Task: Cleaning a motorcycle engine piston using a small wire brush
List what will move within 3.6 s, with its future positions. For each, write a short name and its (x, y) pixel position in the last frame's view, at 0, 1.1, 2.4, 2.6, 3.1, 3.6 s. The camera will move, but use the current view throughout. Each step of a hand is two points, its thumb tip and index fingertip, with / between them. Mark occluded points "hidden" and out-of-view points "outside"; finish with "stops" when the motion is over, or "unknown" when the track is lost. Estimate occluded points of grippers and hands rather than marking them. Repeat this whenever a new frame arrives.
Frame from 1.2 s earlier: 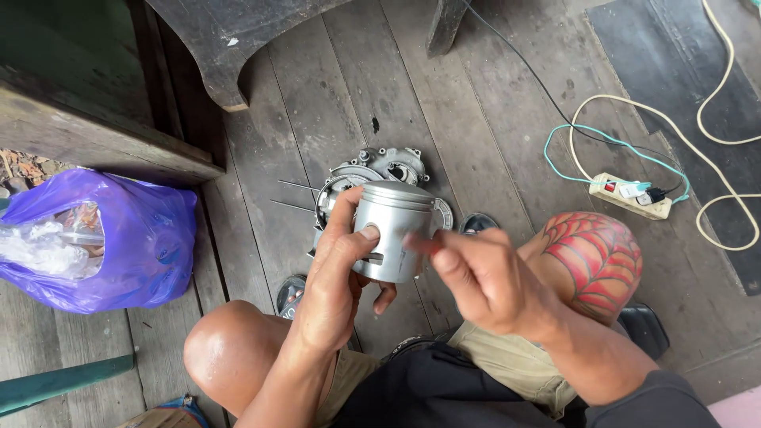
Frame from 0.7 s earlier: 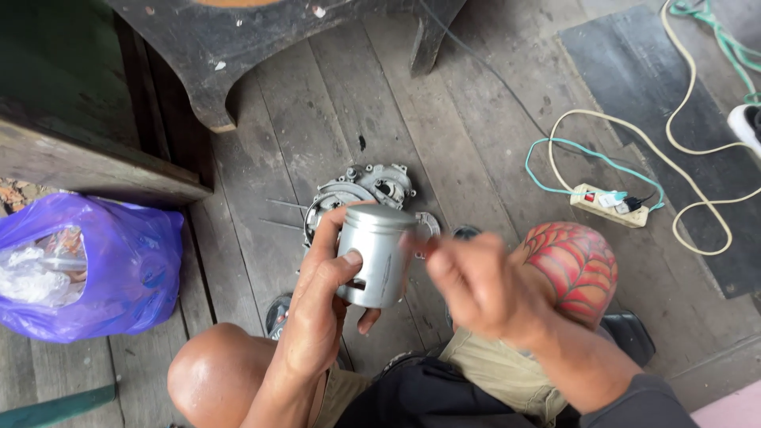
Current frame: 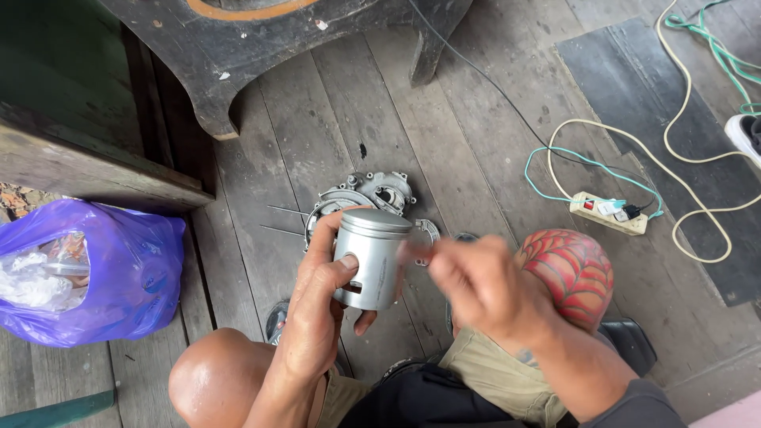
right hand: (435, 263)/(444, 284) (440, 259)/(438, 278) (423, 280)/(409, 287) (417, 286)/(396, 287) (419, 269)/(397, 264) (425, 255)/(396, 250)

